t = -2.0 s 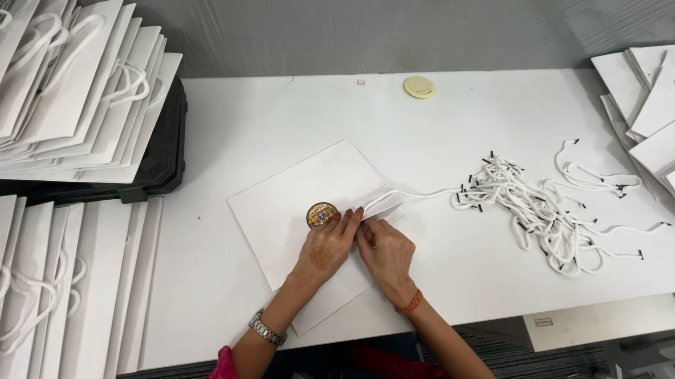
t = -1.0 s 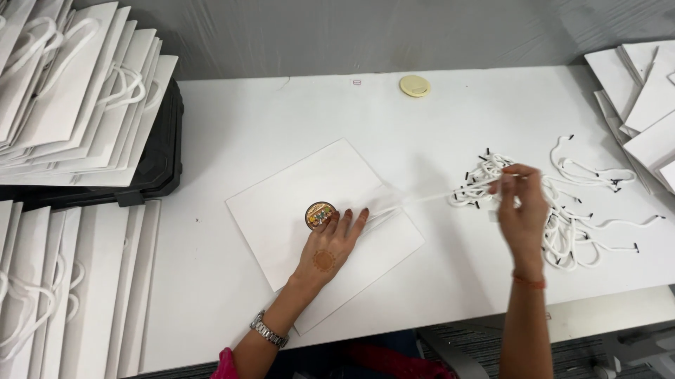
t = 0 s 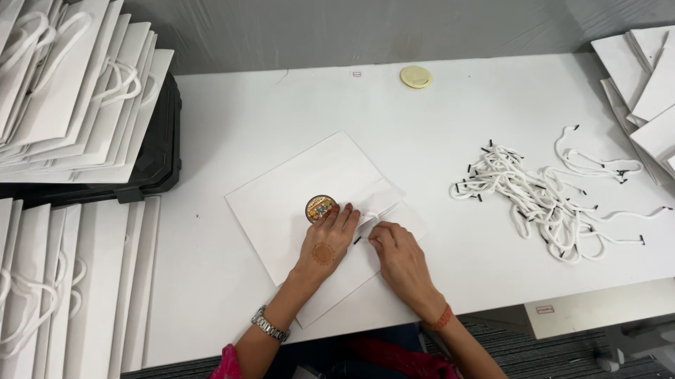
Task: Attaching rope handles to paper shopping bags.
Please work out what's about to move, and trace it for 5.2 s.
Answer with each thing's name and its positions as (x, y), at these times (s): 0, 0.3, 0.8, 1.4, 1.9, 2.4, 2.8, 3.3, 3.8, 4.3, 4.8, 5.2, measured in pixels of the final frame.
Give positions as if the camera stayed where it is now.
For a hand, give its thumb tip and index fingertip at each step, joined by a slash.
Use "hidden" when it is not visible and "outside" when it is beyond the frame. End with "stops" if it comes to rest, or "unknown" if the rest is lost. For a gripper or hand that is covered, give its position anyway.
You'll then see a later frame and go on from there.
white paper bag with round logo: (316, 221) (315, 221) (318, 223) (333, 219) (337, 222) (339, 223) (340, 225) (340, 225) stops
white rope handle with black tips: (373, 219) (371, 220) (449, 227) (379, 229) (367, 237) (392, 256) (393, 259) (396, 257) (401, 242) (402, 242) (399, 242) (411, 250)
left hand: (344, 227)/(353, 209) (344, 228)/(352, 211) (342, 227)/(352, 212) (348, 235)/(351, 211) (298, 256)/(299, 238) (300, 254)/(302, 239) (301, 255)/(303, 239) (302, 256)/(304, 241) (316, 255)/(314, 244) (318, 258)/(318, 244) (325, 263)/(326, 247) (318, 261)/(318, 246)
right hand: (373, 242)/(374, 236) (360, 250)/(365, 237) (564, 234)/(540, 232) (387, 207)/(377, 206) (324, 241)/(319, 235) (319, 247)/(313, 237) (321, 265)/(314, 243) (322, 263)/(317, 244) (332, 260)/(341, 250) (335, 264)/(345, 256) (356, 260)/(357, 248) (420, 260)/(419, 250)

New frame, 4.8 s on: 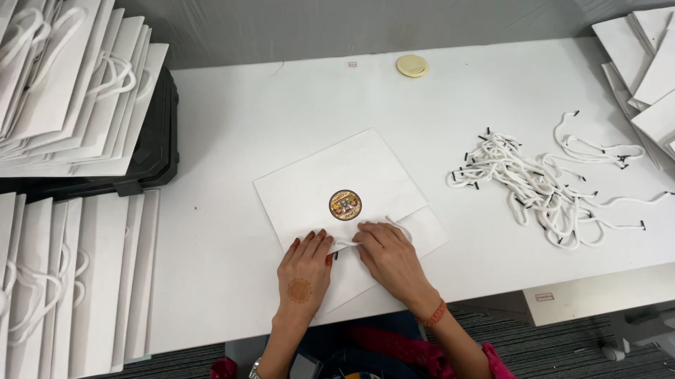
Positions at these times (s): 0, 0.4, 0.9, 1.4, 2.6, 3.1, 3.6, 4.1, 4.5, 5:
white paper bag with round logo: (346, 218) (346, 217) (346, 219) (345, 215) (348, 212) (348, 212) (348, 212) (350, 209) stops
white rope handle with black tips: (401, 232) (411, 238) (350, 185) (354, 174) stops
white rope handle with black tips: (460, 179) (460, 179) (460, 179) (462, 178) (397, 302) (378, 295) (459, 257) (440, 218) (435, 223) (420, 216)
left hand: (327, 253)/(328, 238) (320, 252)/(320, 237) (330, 257)/(318, 234) (326, 249)/(318, 231) (385, 306)/(385, 287) (360, 292)/(361, 283) (368, 270)/(374, 249) (361, 268)/(370, 228) (357, 240)/(369, 212) (353, 244)/(369, 210)
right hand: (357, 250)/(358, 238) (419, 247)/(418, 237) (361, 183)/(364, 159) (466, 198)/(473, 182) (395, 296)/(390, 290) (431, 275)/(420, 263) (489, 262)/(497, 239) (399, 245)/(399, 235) (398, 234)/(396, 227) (398, 218)/(397, 211)

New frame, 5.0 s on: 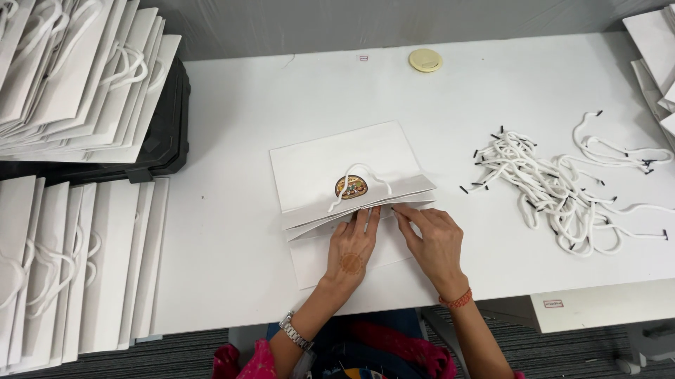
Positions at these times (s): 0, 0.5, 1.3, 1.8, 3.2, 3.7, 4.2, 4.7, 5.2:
white paper bag with round logo: (354, 200) (353, 201) (355, 204) (353, 206) (348, 208) (348, 205) (357, 219) (373, 221) (375, 223)
white rope handle with black tips: (422, 213) (417, 217) (409, 224) (443, 224) (434, 231) (517, 260) (535, 266) (420, 237) (421, 240)
left hand: (356, 240)/(372, 205) (360, 237)/(374, 206) (367, 235)/(378, 206) (371, 236)/(382, 209) (358, 240)/(368, 218) (357, 240)/(368, 217) (325, 243)/(331, 231) (341, 259)/(352, 236) (343, 264)/(356, 236)
right hand: (401, 214)/(399, 207) (406, 216)/(396, 209) (397, 227)/(406, 222) (398, 216)/(405, 210) (426, 282)/(433, 268) (592, 267)/(577, 266) (662, 297)/(650, 299) (368, 262)/(371, 254) (360, 255)/(366, 253)

